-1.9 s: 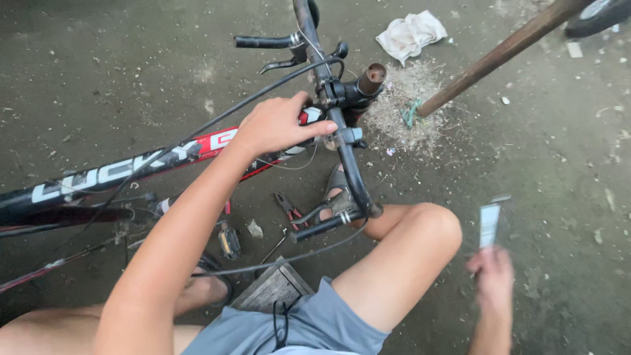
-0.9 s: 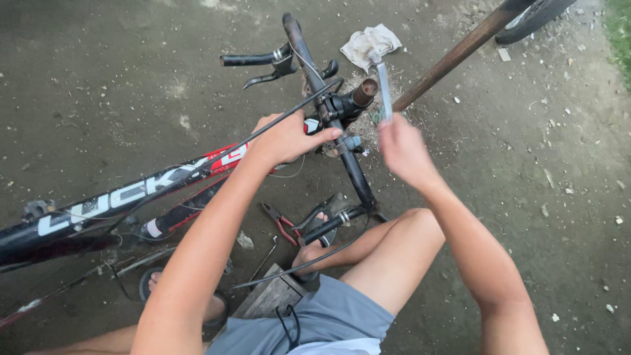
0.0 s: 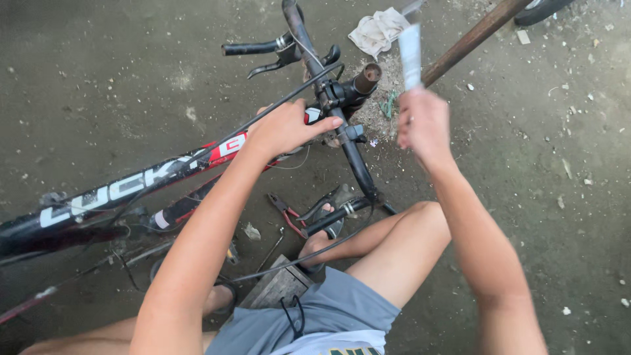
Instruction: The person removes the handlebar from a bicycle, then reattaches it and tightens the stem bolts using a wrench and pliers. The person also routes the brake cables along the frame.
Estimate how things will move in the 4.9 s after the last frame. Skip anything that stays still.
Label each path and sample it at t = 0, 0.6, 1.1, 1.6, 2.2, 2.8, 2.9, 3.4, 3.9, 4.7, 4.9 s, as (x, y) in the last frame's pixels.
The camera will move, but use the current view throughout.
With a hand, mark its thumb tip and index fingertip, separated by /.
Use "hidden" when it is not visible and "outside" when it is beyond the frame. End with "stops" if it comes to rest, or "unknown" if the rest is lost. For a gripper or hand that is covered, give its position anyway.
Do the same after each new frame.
silver offset wrench: (410, 57) (446, 50) (419, 58) (397, 81) (280, 216) (255, 226) stops
thin rusty wrench: (270, 250) (270, 250) (270, 250) (270, 250) (270, 250) (270, 250) (270, 250) (338, 208) (449, 140) (367, 158) (355, 160)
left hand: (338, 124)/(295, 123) (336, 123)/(294, 120) (336, 124)/(295, 121) (336, 122)/(295, 117) (336, 126)/(296, 115) (333, 126)/(295, 122) (334, 124)/(299, 118) (339, 128)/(307, 117) (339, 127)/(303, 119) (333, 123)/(302, 112) (331, 123)/(299, 109)
right hand: (405, 93)/(394, 113) (406, 89)/(392, 113) (403, 88)/(392, 115) (409, 105)/(400, 126) (289, 229)/(287, 232) (270, 239)/(267, 237) (270, 240)/(267, 238) (307, 238)/(310, 237) (450, 167)/(446, 165) (393, 122)/(392, 132) (352, 168)/(353, 177)

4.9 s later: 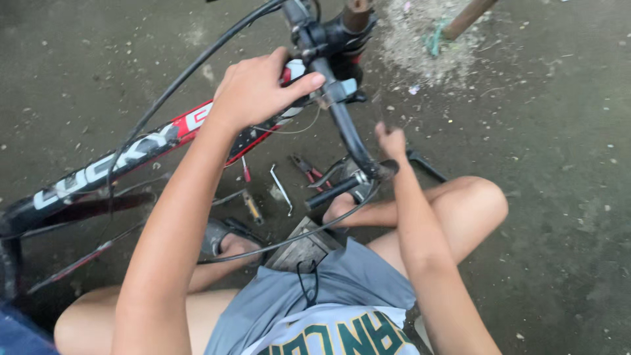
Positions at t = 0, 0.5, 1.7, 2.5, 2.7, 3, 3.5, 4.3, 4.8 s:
black and red bicycle: (177, 131) (191, 126) (187, 130) (188, 132) (189, 133) (189, 134) (197, 136) (197, 132) (202, 140)
thin rusty wrench: (381, 114) (283, 182) stops
red-handled pliers: (311, 173) (311, 170) (433, 62) (388, 51) (401, 37) (379, 56) (436, 79) (304, 165) (320, 166)
left hand: (318, 82)/(286, 64) (328, 88)/(297, 69) (323, 80)/(294, 74) (329, 81)/(296, 78) (329, 85)/(309, 60) (328, 85)/(312, 59) (334, 87)/(305, 82) (331, 84)/(306, 66) (326, 88)/(298, 80)
right hand: (379, 123)/(381, 133) (310, 187)/(321, 173) (453, 85)/(435, 97) (420, 74)/(413, 88) (422, 73)/(421, 88) (419, 83)/(415, 97) (450, 95)/(438, 102) (321, 171)/(326, 169) (263, 200)/(260, 188)

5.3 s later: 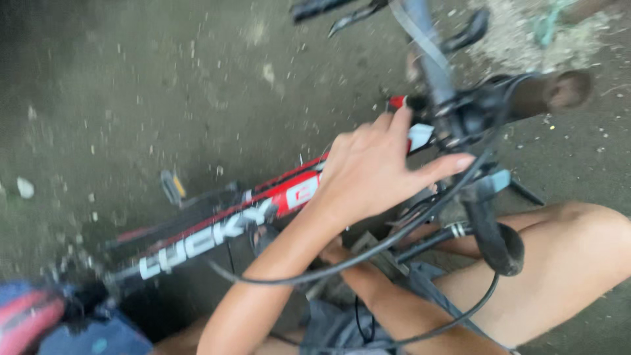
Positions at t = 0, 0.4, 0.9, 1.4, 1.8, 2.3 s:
black and red bicycle: (276, 202) (305, 192) (296, 197) (286, 189) (291, 174) (284, 174)
left hand: (468, 166)/(403, 119) (494, 161)/(427, 122) (500, 161)/(425, 125) (492, 151)/(412, 124) (493, 138)/(415, 115) (475, 133)/(415, 113)
right hand: (294, 233)/(293, 218) (284, 241)/(284, 227) (286, 252)/(285, 237) (428, 270)/(422, 254) outside unknown

